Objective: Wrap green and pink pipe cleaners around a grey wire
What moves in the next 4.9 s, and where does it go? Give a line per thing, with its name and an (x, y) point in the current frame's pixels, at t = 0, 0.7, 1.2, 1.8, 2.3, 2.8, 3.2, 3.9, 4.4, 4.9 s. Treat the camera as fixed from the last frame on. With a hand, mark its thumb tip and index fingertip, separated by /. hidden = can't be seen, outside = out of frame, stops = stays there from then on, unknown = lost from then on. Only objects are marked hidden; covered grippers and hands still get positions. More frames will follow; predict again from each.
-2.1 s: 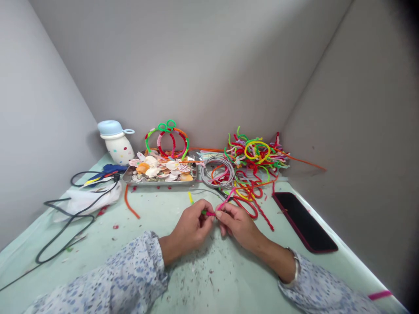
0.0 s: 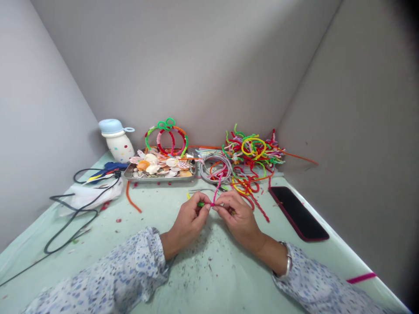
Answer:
pink pipe cleaner: (215, 194) (214, 201) (213, 207) (214, 207) (220, 222) (219, 218) (218, 215) (219, 219) (222, 223) (223, 211)

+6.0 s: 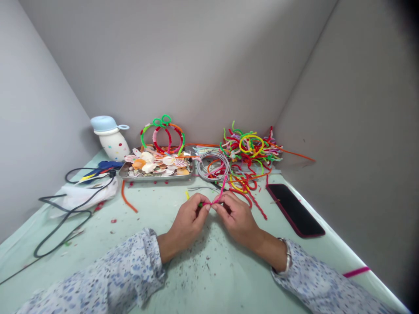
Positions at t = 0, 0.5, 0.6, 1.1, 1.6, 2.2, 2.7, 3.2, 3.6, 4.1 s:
pink pipe cleaner: (221, 194) (220, 193) (220, 193) (219, 193) (218, 193) (216, 194) (216, 195) (212, 191) (214, 193) (213, 195)

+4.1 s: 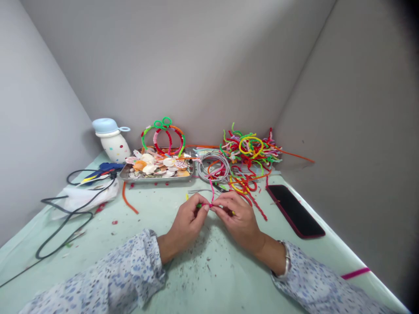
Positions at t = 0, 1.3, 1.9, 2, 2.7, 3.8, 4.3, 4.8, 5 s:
pink pipe cleaner: (213, 196) (211, 205) (211, 205) (211, 205) (210, 215) (210, 212) (213, 216) (213, 219) (215, 218)

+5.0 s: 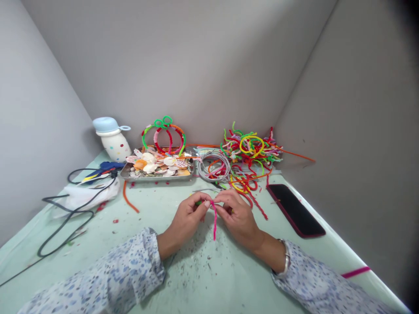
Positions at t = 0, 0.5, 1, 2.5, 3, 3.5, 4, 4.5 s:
pink pipe cleaner: (215, 217) (216, 207) (218, 197) (218, 194) (224, 191) (217, 196) (217, 197) (220, 192)
left hand: (211, 202)/(213, 205) (210, 203)/(212, 206) (210, 204)/(211, 208) (211, 209)/(211, 209) (203, 201)/(200, 186) (194, 186)/(197, 193) (198, 184)/(200, 191) (209, 192)/(207, 197)
right hand: (216, 206)/(214, 202) (216, 204)/(214, 203) (213, 205)/(215, 206) (215, 204)/(217, 211) (221, 196)/(221, 203) (216, 201)/(216, 207) (214, 202)/(216, 209) (218, 198)/(219, 204)

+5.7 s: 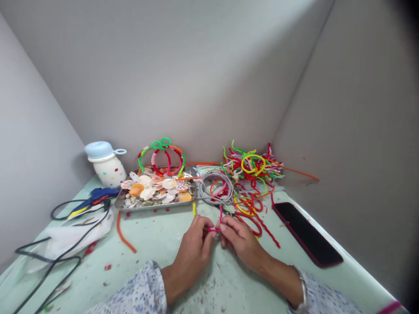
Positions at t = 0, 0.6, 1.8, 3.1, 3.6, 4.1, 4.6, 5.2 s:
pink pipe cleaner: (220, 220) (218, 220) (218, 220) (217, 222) (217, 230) stops
right hand: (220, 224)/(220, 235) (219, 228)/(220, 238) (223, 230)/(219, 228) stops

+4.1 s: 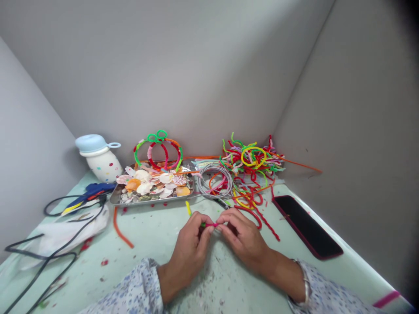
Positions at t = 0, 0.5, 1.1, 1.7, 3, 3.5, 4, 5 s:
pink pipe cleaner: (214, 225) (215, 227) (214, 227) (215, 226) (211, 233) (216, 233) (215, 237) (215, 231)

